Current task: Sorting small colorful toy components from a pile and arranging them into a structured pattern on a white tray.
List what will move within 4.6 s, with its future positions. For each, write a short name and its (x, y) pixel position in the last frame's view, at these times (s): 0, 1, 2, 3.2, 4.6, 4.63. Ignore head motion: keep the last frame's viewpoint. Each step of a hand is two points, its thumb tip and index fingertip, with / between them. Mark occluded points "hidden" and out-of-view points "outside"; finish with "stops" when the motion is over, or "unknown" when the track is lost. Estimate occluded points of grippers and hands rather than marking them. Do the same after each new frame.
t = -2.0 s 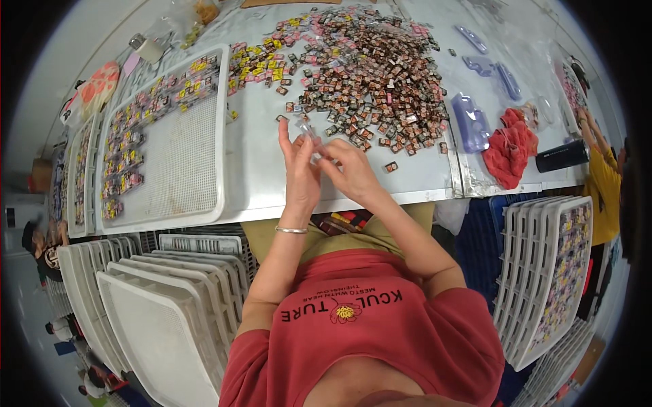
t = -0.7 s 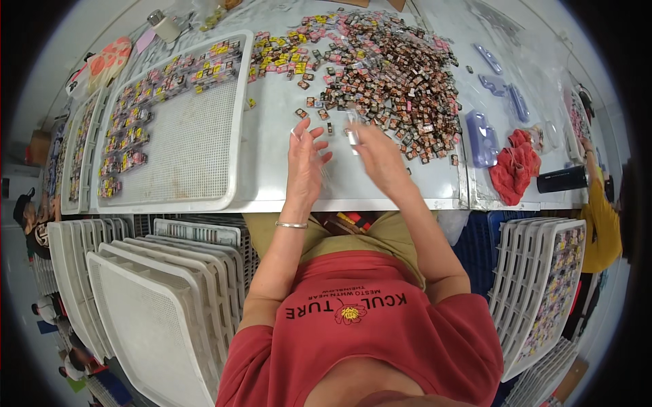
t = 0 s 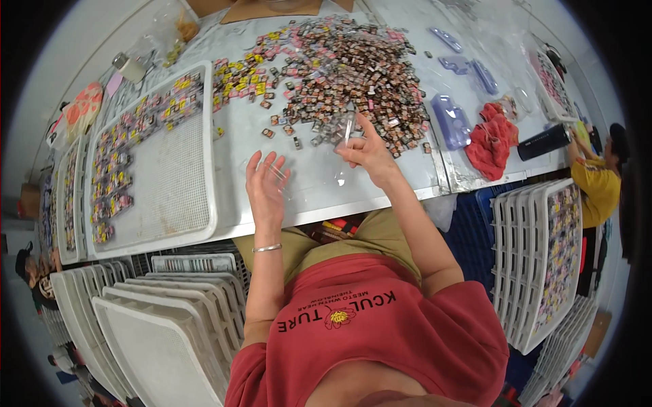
clear plastic blister tray: (267, 173) (261, 175) (293, 172) (296, 172) (299, 165) (299, 165)
small brown toy piece: hidden hidden (293, 129) (279, 177) stops
left hand: (261, 164)/(260, 152) (256, 165)/(219, 156) (296, 190)/(283, 171) (285, 191)/(273, 176) (279, 95)/(267, 84) (281, 96)/(269, 84)
right hand: (344, 147)/(346, 124) (437, 76)/(452, 85) (299, 129)/(298, 124) (288, 154)/(287, 152) (246, 66)/(245, 53) (248, 69)/(246, 56)

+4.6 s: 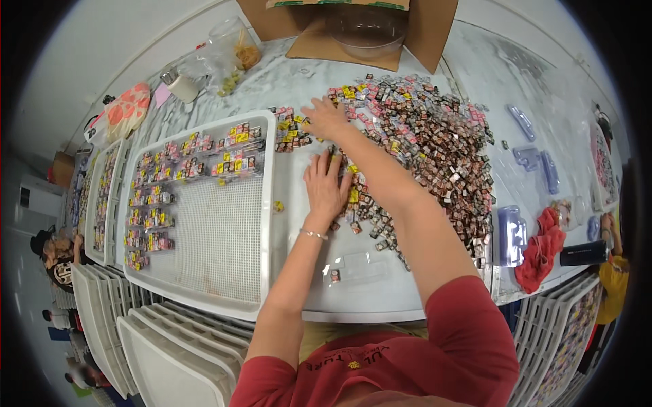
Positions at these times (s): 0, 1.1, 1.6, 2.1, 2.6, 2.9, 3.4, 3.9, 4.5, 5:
small lavender toy piece: hidden hidden hidden hidden hidden (323, 239) (339, 261) (339, 269) (339, 269) hidden
left hand: (344, 171)/(332, 154) (305, 167)/(283, 155) (314, 163)/(315, 154) (335, 186)/(330, 178) (334, 190)/(328, 186) (331, 241)/(327, 235) (344, 263)/(340, 257) (337, 276)/(337, 261) (337, 276)/(334, 266) (350, 278)/(349, 263)
right hand: (310, 127)/(309, 110) (286, 160)/(282, 154) (351, 107)/(351, 93) (405, 158)/(402, 148) (392, 233)/(388, 212) (408, 231)/(410, 214) (337, 198)/(334, 194) (346, 196)/(342, 190) (345, 217)/(346, 212) (353, 199)/(348, 193)

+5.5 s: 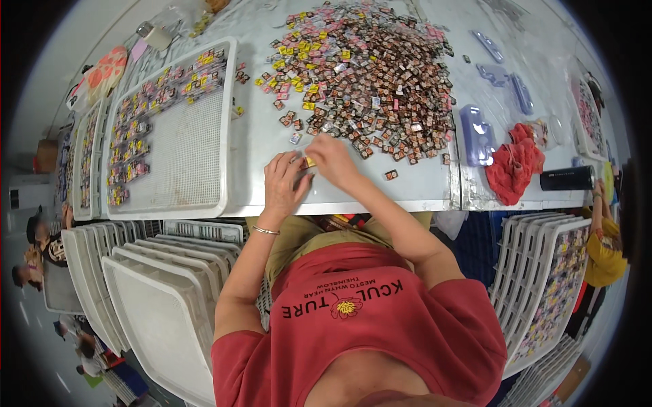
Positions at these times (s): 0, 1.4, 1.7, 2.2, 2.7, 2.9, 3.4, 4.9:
left hand: (304, 175)/(301, 159) (319, 178)/(308, 154) (324, 182)/(315, 159) (317, 179)/(309, 161) (315, 177)/(304, 159) (327, 171)/(313, 150) (334, 178)/(315, 149) (340, 182)/(319, 153)
right hand: (313, 152)/(309, 150) (321, 148)/(320, 146) (331, 76)/(329, 75) (326, 87)/(322, 82) (323, 83)/(320, 77) (348, 44)/(345, 38) outside unknown

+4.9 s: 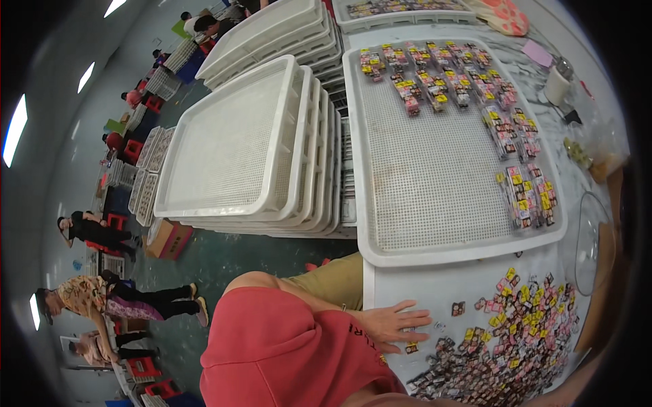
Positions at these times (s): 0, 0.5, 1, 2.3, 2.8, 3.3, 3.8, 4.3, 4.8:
left hand: (397, 350)/(427, 336) (390, 337)/(418, 322) (393, 340)/(423, 323) (416, 323)/(439, 314) (403, 328)/(429, 317) (394, 331)/(420, 317) (390, 327)/(416, 313) (395, 332)/(422, 319) (395, 334)/(423, 320)

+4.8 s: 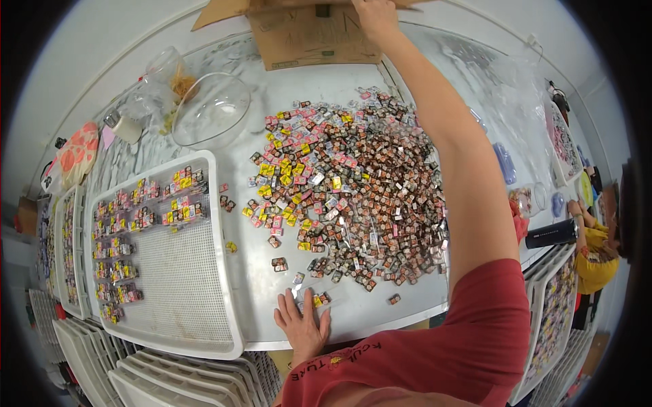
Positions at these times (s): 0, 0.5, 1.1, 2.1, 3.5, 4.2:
cardboard box: (316, 25) (328, 45) (328, 45) hidden hidden hidden
left hand: (327, 312)/(307, 292) (327, 317)/(302, 298) (324, 311)/(303, 290) (276, 310)/(270, 297) (276, 213)/(267, 211) (323, 300)/(322, 294)
right hand: (355, 10)/(355, 2) (353, 90)/(361, 79) (356, 120)/(360, 117) (343, 180)/(336, 170) (353, 277)/(353, 270) (348, 279)/(348, 275)

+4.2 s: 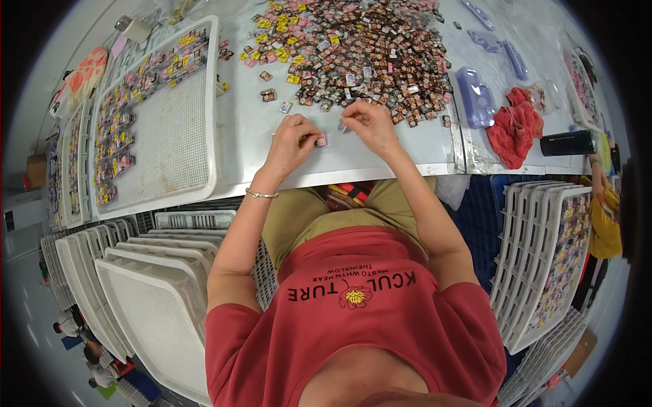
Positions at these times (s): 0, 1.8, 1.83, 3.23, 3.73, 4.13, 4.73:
small lavender toy piece: (342, 126) (326, 143) stops
small brown toy piece: hidden hidden hidden (374, 117) (304, 127) stops
left hand: (315, 140)/(315, 132) (319, 154)/(318, 138) (319, 154)/(317, 139) (294, 79)/(286, 77) (292, 126)/(291, 123) (295, 131)/(293, 123) (273, 140)/(266, 120)
right hand: (344, 120)/(345, 116) (331, 139)/(331, 135) (331, 141)/(330, 136) (380, 122)/(379, 111) (308, 123)/(309, 120) (309, 126)/(307, 123) (276, 58)/(273, 58)

